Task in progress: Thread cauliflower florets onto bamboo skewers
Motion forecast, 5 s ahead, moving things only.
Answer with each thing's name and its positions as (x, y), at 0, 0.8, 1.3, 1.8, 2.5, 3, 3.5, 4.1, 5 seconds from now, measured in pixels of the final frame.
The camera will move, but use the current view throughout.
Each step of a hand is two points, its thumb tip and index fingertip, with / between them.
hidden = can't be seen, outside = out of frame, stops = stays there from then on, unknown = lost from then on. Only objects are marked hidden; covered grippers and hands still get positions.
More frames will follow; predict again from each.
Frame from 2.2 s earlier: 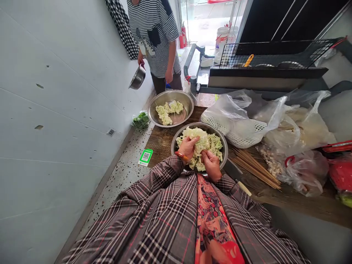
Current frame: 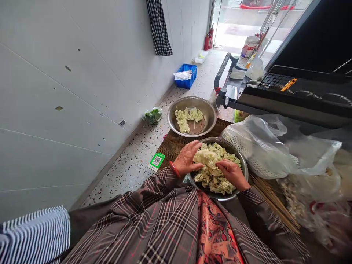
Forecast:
bamboo skewer loaded with cauliflower: (206, 156) (188, 124) (194, 127) (193, 127) (196, 124) stops
cleaver with pale wooden handle: (252, 207) (252, 207) (252, 207) (252, 207) (252, 207) (251, 201) (249, 201) (249, 199) (320, 166)
left hand: (203, 166)/(204, 147) (189, 119)/(188, 119) (196, 125)/(194, 123) (191, 129)/(195, 128) (188, 130)/(188, 131) (214, 161)/(212, 160) (216, 167)/(212, 165) stops
right hand: (216, 165)/(215, 168) (224, 149)/(223, 144) (224, 169)/(224, 168) (220, 167)/(219, 165) (230, 181)/(229, 181) (259, 202)/(261, 202) (273, 191)/(272, 185) (254, 207)/(255, 202) (316, 184)/(320, 176)

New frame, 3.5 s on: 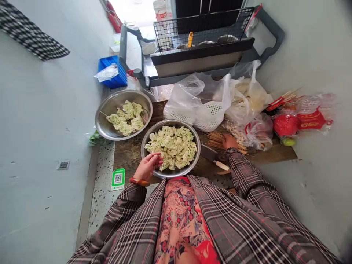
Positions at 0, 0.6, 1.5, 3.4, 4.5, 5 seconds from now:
cleaver with pale wooden handle: (213, 158) (213, 156) (228, 105) (205, 114) stops
single bamboo skewer: hidden hidden hidden hidden (206, 131) (209, 156)
left hand: (160, 155)/(161, 154) (160, 156)/(160, 156) (160, 155)/(160, 154) (161, 157)/(163, 158) (157, 159)/(158, 159) (160, 165)/(160, 160)
right hand: (224, 139)/(222, 135) (216, 160)/(216, 156) (228, 120)/(230, 113) (222, 139)/(220, 139) (213, 141)/(209, 137) (203, 162)/(204, 158)

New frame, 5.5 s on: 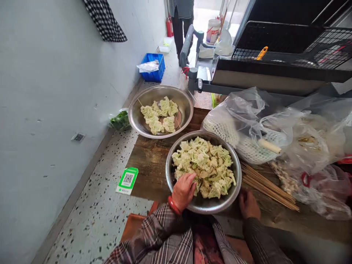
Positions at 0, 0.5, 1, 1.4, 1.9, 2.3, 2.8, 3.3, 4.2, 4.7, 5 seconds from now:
single bamboo skewer: (243, 187) (242, 189) (246, 186) (247, 189) (241, 191) (253, 193) (282, 228) (229, 200) (232, 204) (220, 178) (222, 180)
left hand: (195, 184)/(198, 176) (197, 190)/(202, 179) (201, 194)/(201, 185) (202, 193)/(199, 183) (203, 192)/(196, 182) (209, 196)/(201, 186) (210, 197)/(203, 188) (207, 205)/(204, 199) (205, 166)/(205, 161) (206, 173)/(206, 169) (209, 181)/(211, 169)
right hand: (241, 194)/(239, 189) (240, 193)/(240, 187) (244, 194)/(243, 185) (246, 197)/(244, 185) (242, 201)/(237, 191) (251, 205)/(245, 189) (281, 234)/(267, 218) (223, 192)/(218, 172) (229, 193)/(226, 176) (207, 173)/(208, 172) (212, 172)/(211, 170)

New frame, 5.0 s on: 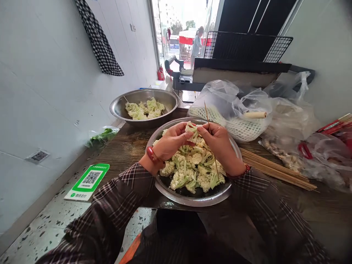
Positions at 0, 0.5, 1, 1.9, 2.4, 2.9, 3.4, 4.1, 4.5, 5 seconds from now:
single bamboo skewer: (212, 139) (209, 150) (199, 143) (201, 144) (201, 144) (200, 145) (198, 143) (199, 143) (199, 143) (196, 143)
cauliflower floret: (192, 131) (176, 122) (178, 125) (182, 126) (183, 126) (184, 128) (181, 128) (184, 130) (184, 130) (181, 128)
left hand: (195, 133)/(197, 128) (179, 122)/(177, 113) (181, 123)/(180, 115) (184, 125)/(183, 118) (187, 127)/(184, 118) (181, 121)/(187, 123) (185, 127)/(188, 128) (187, 129)/(189, 132) (188, 130)/(191, 133) (183, 124)/(184, 124)
right hand: (198, 126)/(198, 133) (202, 134)/(197, 121) (198, 144)/(189, 129) (200, 148)/(192, 134) (201, 148)/(192, 135) (200, 148)/(191, 134) (199, 148)/(192, 139) (199, 147)/(191, 137) (199, 147)/(190, 138) (195, 145)/(191, 144)

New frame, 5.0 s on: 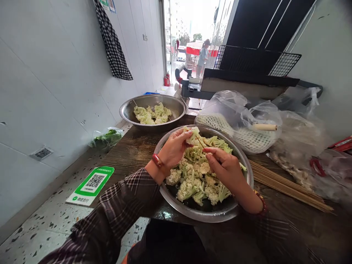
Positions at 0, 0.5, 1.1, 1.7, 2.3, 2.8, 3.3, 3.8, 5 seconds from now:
single bamboo skewer: (207, 152) (208, 151) (228, 142) (221, 144) (209, 152) (204, 153) (205, 151) stops
cauliflower floret: (193, 136) (195, 134) (221, 134) (215, 138) (202, 147) (197, 149) (199, 148) stops
cauliflower floret: hidden hidden hidden (195, 140) (193, 136) (184, 135) (192, 126) (191, 124) (201, 130)
left hand: (196, 132)/(196, 131) (205, 138)/(201, 139) (211, 176)/(210, 170) (199, 136)/(200, 131) (197, 136)/(192, 136) (191, 130)/(185, 129) (191, 130)/(184, 129) (191, 130)/(184, 130) (195, 130)/(197, 134)
right hand: (207, 154)/(202, 152) (209, 153)/(206, 156) (227, 142)/(223, 143) (220, 146)/(217, 147) (209, 152)/(206, 155) stops

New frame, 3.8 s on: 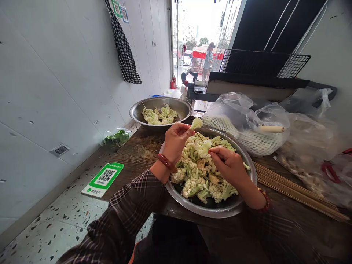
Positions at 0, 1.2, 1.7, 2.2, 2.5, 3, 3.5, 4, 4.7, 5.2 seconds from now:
single bamboo skewer: (210, 150) (212, 149) (211, 151) (211, 147) (209, 148) (216, 147) (230, 140) (228, 141) (211, 152) (211, 152)
cauliflower floret: (203, 147) (205, 146) (204, 149) (205, 146) (203, 146) (209, 144) (223, 137) (221, 137) (203, 150) (203, 150)
cauliflower floret: (196, 124) (205, 129) (208, 138) (210, 135) (207, 136) (215, 136) (233, 130) (231, 130) (209, 141) (208, 141)
small cauliflower floret: hidden hidden hidden hidden hidden hidden hidden (200, 139) (195, 127) (195, 130)
left hand: (196, 130)/(190, 129) (200, 129)/(202, 134) (206, 137)/(203, 144) (208, 135)/(206, 141) (205, 134)/(204, 141) (207, 134)/(209, 138) (203, 146)/(209, 142) (197, 145)/(202, 144) (192, 127)/(190, 127) (195, 130)/(193, 130)
right hand: (211, 153)/(208, 155) (212, 151)/(209, 155) (210, 153)/(208, 157) (210, 148)/(209, 149) (209, 150)/(206, 151) (218, 147)/(214, 148) (230, 143)/(226, 143) (229, 143)/(224, 144) (212, 154)/(208, 155) (211, 154)/(207, 156)

